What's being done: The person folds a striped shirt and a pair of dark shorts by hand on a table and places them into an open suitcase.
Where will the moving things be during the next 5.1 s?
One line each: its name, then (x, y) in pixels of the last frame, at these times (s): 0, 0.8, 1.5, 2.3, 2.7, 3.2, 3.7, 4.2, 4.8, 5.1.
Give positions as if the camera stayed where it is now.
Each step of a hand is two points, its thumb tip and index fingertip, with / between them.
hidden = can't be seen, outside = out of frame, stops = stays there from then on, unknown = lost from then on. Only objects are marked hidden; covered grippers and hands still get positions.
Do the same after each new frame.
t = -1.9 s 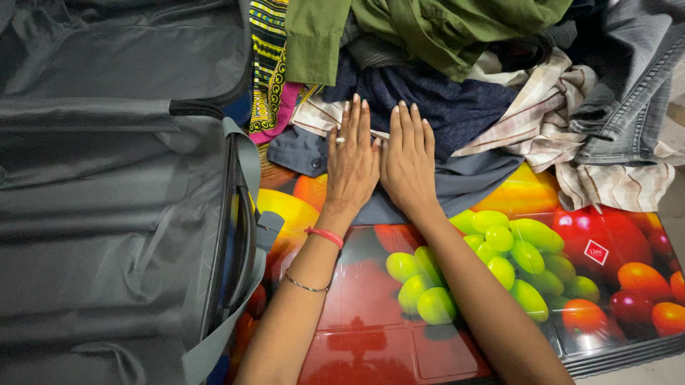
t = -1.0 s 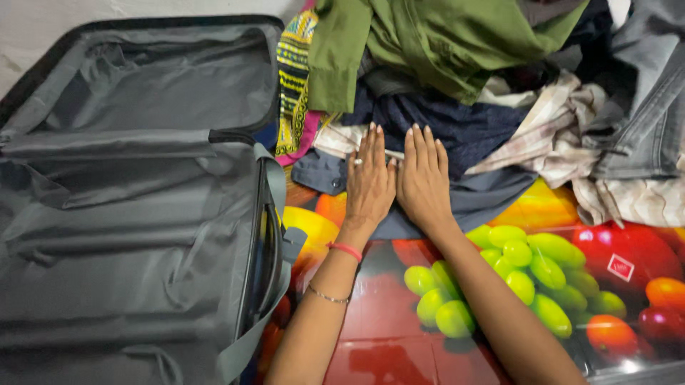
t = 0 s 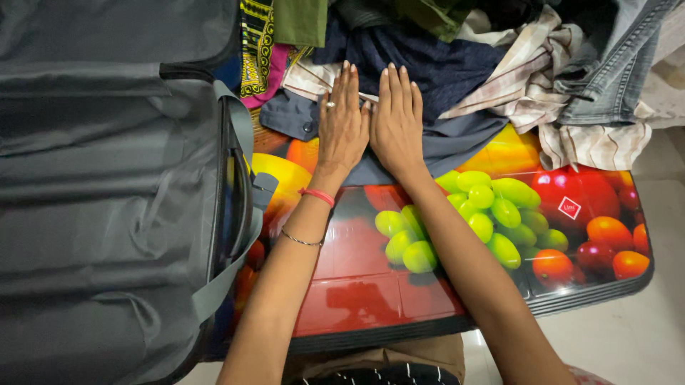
olive green shirt: (412, 11) (412, 11) (412, 11) (412, 11) (412, 11) (412, 11) outside outside (425, 12) (415, 9)
left hand: (366, 105)/(350, 67) (368, 106)/(351, 68) (370, 99)/(354, 63) (369, 102)/(359, 65) (368, 105)/(361, 70) (363, 104)/(364, 68) (360, 105)/(363, 69) (364, 79)/(344, 43) (353, 59)/(355, 38) (356, 92)/(383, 55)
right hand: (373, 107)/(387, 72) (373, 107)/(387, 73) (375, 101)/(390, 67) (378, 106)/(390, 72) (379, 109)/(392, 75) (408, 76)/(426, 35) (397, 97)/(415, 62) (414, 116)/(413, 118) (415, 103)/(418, 119) (449, 70)/(473, 45)

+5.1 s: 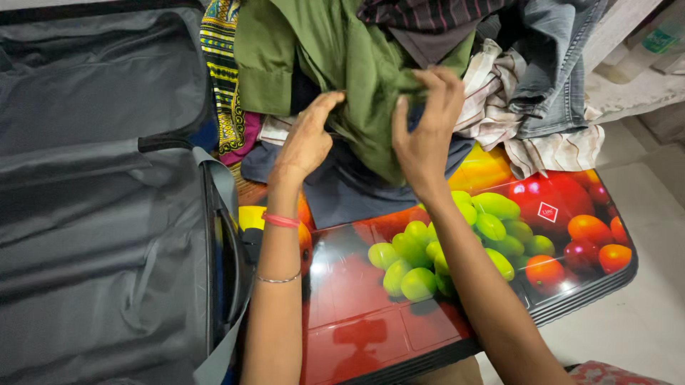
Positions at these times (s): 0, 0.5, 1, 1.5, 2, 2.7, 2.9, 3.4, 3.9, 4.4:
dark striped shirt: (433, 11) (443, 20) (433, 79) (283, 114) (271, 119) (330, 107) (331, 97) (333, 77) (326, 85) (317, 89)
olive green shirt: (342, 64) (320, 57) (320, 57) (320, 57) (323, 40) (325, 15) (315, 13) (291, 19) (324, 12) (353, 86)
left hand: (321, 130)/(341, 94) (365, 119)/(338, 80) (351, 89)/(322, 61) (203, 95)/(211, 74) (227, 105)/(205, 93) (325, 77)/(291, 53) (337, 93)/(298, 57) (340, 107)/(317, 60) (332, 110)/(300, 75) (281, 94)/(285, 92)
right hand: (403, 100)/(418, 76) (409, 53)/(418, 47) (353, 78)/(366, 86) (355, 93)/(383, 64) (343, 100)/(361, 89) (345, 59)/(354, 46) (345, 59)/(353, 50) (336, 50)/(341, 50) (353, 79)/(357, 51) (378, 124)/(366, 84)

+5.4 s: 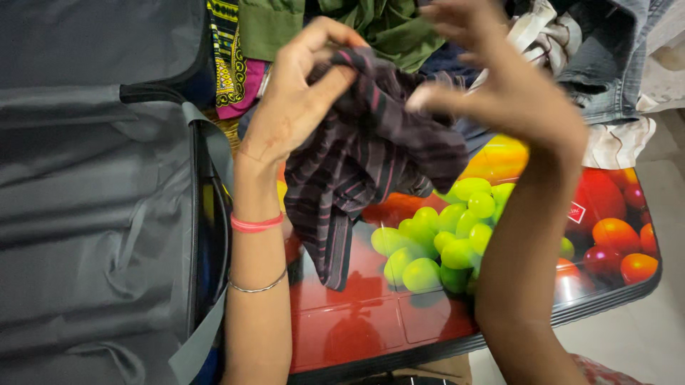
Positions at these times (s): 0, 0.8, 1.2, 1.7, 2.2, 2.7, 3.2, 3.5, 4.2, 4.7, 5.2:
dark striped shirt: (359, 144) (451, 78) (447, 119) (456, 163) (446, 143) (419, 148) (409, 150) (414, 152) (427, 82) (438, 152) (450, 161)
left hand: (352, 69)/(356, 49) (290, 58)/(281, 22) (206, 50)/(221, 42) (366, 79)/(338, 55) (311, 51)/(317, 24) (276, 43)/(256, 23) (333, 70)/(298, 36) (285, 58)/(279, 52) (265, 15)/(273, 25) (304, 20)/(304, 9) (323, 91)/(299, 75)
right hand: (435, 51)/(443, 21) (662, 40)/(661, 15) unknown

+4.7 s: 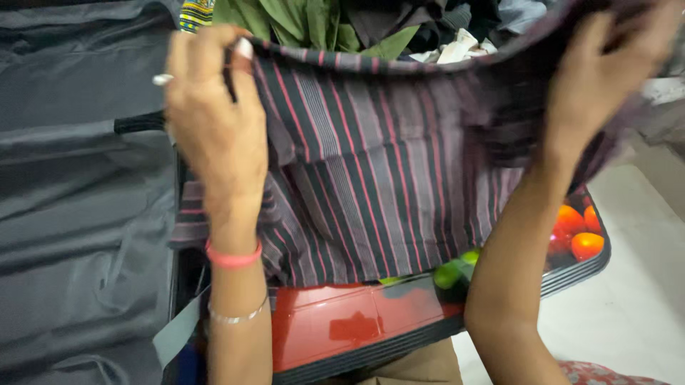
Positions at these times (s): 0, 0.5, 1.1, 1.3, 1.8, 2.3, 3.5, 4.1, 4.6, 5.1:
dark striped shirt: (391, 166) (393, 175) (394, 161) (387, 161) (377, 170) (354, 194) stops
open gray-lined suitcase: (91, 192) (91, 192) (91, 192) (91, 192) (91, 192) outside outside outside outside (29, 228)
left hand: (238, 60)/(236, 51) (279, 118)/(254, 106) (267, 151)/(266, 151) (264, 148)/(263, 149) (227, 136)/(216, 126) (214, 132)/(227, 126) (203, 149)/(210, 143) (195, 153)/(202, 151) (216, 145)/(195, 133) (232, 155)/(219, 136)
right hand: (603, 21)/(647, 7) (382, 111)/(393, 91) (308, 168)/(311, 163) (305, 174)/(307, 167) (302, 178)/(301, 164) (211, 141)/(217, 112) (156, 158)/(160, 102) (149, 160)/(155, 105) (139, 160)/(157, 104) (118, 223)/(116, 202)

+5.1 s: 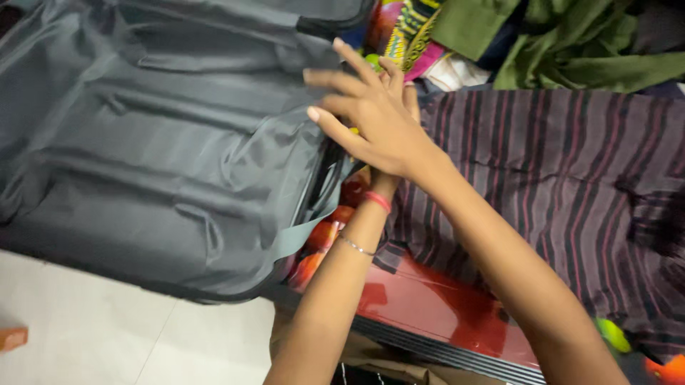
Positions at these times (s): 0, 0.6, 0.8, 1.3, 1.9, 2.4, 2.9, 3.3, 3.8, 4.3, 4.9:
dark striped shirt: (551, 198) (551, 198) (551, 198) (551, 198) (636, 176) (615, 176) (602, 169) (614, 167) (618, 161) (610, 170) (606, 163)
left hand: (398, 100)/(399, 76) (399, 116)/(392, 101) (412, 108)/(407, 84) (451, 95)/(430, 61) (392, 87)/(382, 86) (399, 93)/(373, 71) (446, 83)/(447, 75) (458, 196)/(464, 158) (391, 150)/(397, 122) (392, 143)/(382, 140) (379, 147)/(372, 142)
right hand: (318, 116)/(321, 97) (344, 126)/(327, 105) (365, 130)/(350, 99) (440, 123)/(455, 75) (477, 155)/(495, 118) (485, 160)/(487, 135) (433, 220)/(429, 204) (474, 170)/(461, 166) (463, 236)/(486, 178) (559, 251)/(573, 235) (579, 154)/(595, 154)

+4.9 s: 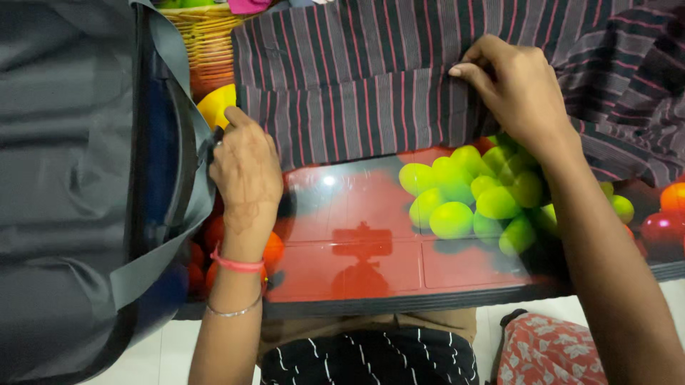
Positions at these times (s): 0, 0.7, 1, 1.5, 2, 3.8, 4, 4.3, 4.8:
dark striped shirt: (455, 86) (470, 89) (476, 96) (482, 97) (462, 109) hidden hidden (424, 112) (439, 104)
left hand: (248, 129)/(238, 124) (425, 173)/(402, 88) (449, 152)/(437, 73) (423, 157)/(440, 90) (389, 177)/(396, 118) (362, 65)/(360, 39) (459, 129)/(467, 91) (528, 132)/(565, 108) (559, 62)/(566, 50)
right hand: (455, 70)/(472, 64) (456, 76)/(480, 69) (468, 100)/(487, 72) (519, 133)/(506, 99) (489, 133)/(473, 115) unknown

